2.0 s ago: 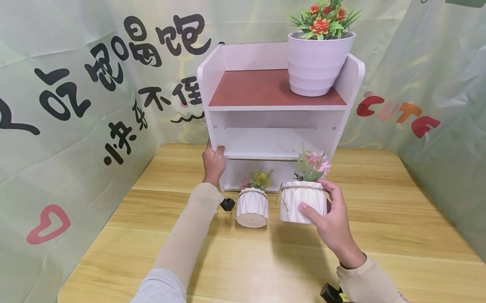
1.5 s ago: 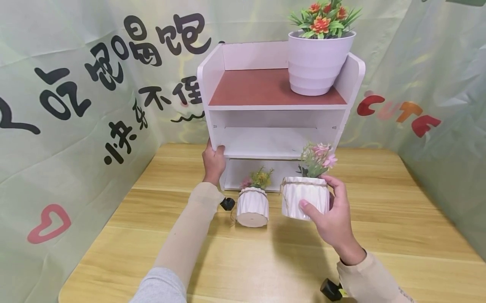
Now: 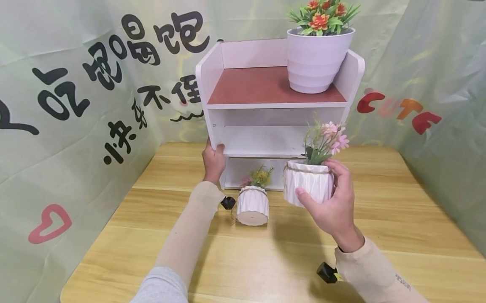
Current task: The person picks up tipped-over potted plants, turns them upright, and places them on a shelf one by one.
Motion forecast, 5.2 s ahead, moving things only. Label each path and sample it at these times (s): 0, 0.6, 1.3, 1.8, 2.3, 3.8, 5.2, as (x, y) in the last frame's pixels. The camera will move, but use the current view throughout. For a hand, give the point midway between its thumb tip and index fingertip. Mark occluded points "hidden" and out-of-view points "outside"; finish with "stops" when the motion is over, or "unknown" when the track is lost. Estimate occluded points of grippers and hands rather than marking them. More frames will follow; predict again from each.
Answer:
white ribbed pot with pink flowers: (308, 181) (310, 175) (308, 165) (306, 157) (305, 149) (299, 124) (298, 96)
right hand: (318, 178) (319, 171) (316, 162) (312, 155) (310, 149) (304, 122) (304, 92)

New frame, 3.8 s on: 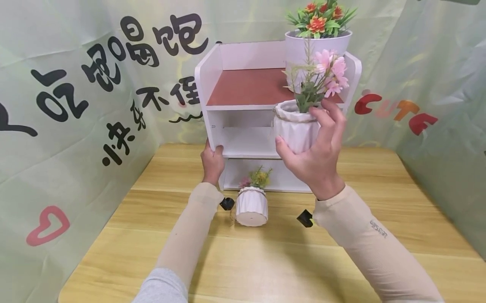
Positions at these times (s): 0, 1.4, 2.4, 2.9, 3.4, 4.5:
white ribbed pot with pink flowers: (297, 125) (296, 98) (291, 86) (288, 79) (283, 78) (274, 78)
right hand: (302, 123) (302, 94) (295, 79) (289, 72) (284, 71) (272, 74)

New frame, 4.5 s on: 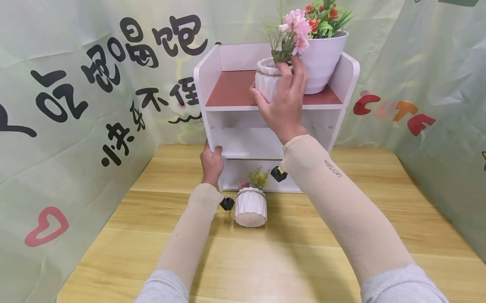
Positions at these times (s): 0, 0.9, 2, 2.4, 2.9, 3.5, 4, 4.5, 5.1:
white ribbed pot with pink flowers: (273, 78) (265, 74) stops
right hand: (270, 74) (260, 73) (265, 68) (266, 69) (281, 72) (330, 78) (355, 96) (342, 112) (337, 119)

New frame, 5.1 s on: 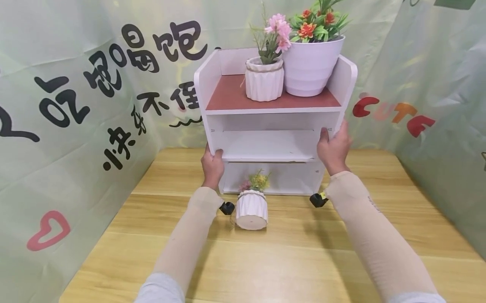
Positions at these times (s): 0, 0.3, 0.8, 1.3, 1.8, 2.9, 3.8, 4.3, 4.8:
white ribbed pot with yellow and pink flowers: (251, 208) (251, 208) (251, 208) (251, 208) (253, 207) (253, 208) (255, 210) (249, 205) (240, 194)
left hand: (221, 143) (220, 144) (222, 163) (258, 190) (266, 195) (263, 201) (268, 208) (258, 204) (251, 194)

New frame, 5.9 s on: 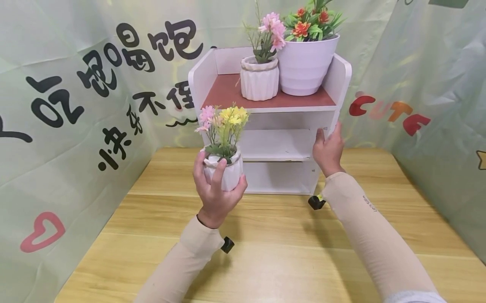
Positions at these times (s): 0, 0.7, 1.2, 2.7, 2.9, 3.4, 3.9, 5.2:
white ribbed pot with yellow and pink flowers: (223, 169) (223, 149) (220, 136) (223, 96) (223, 94) (223, 92) (222, 89) (222, 82)
left hand: (237, 169) (237, 148) (236, 134) (241, 90) (243, 88) (242, 85) (243, 81) (240, 76)

